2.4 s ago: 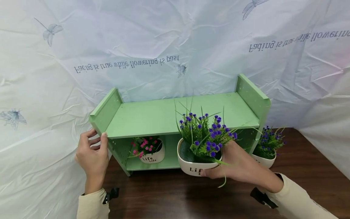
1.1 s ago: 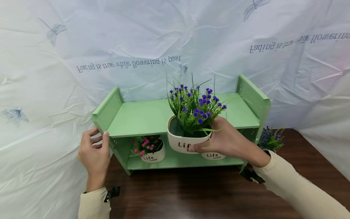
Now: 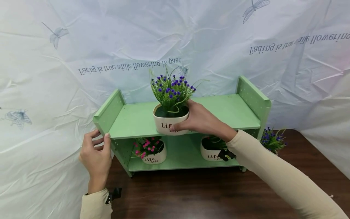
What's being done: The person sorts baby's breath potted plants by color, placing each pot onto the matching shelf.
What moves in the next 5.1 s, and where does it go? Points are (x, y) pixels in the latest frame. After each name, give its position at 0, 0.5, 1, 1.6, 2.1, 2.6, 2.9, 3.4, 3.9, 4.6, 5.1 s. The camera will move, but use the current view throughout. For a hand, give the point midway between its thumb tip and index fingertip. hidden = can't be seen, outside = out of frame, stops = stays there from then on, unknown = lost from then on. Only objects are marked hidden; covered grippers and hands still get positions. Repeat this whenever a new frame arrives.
purple baby's breath in white pot: (172, 108) (167, 106) (166, 105) (150, 105) (144, 105) (142, 105) (141, 105) (139, 103) stops
right hand: (177, 112) (176, 106) (174, 106) (159, 106) (153, 106) (151, 107) (150, 106) (148, 105) (147, 104) (144, 104) (148, 104)

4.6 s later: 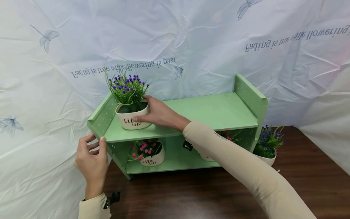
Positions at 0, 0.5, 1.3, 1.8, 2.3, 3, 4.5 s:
right hand: (139, 106) (143, 106) (225, 127) (271, 141) (288, 147) (274, 153) unknown

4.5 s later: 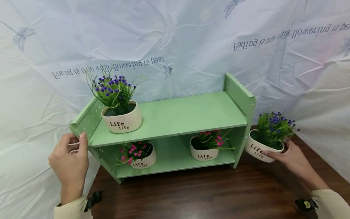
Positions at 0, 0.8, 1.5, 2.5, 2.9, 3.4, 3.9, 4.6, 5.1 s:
purple baby's breath in white pot: hidden (281, 136) (279, 130) (248, 109) (226, 105) (213, 105) (208, 101) (206, 99) (204, 97)

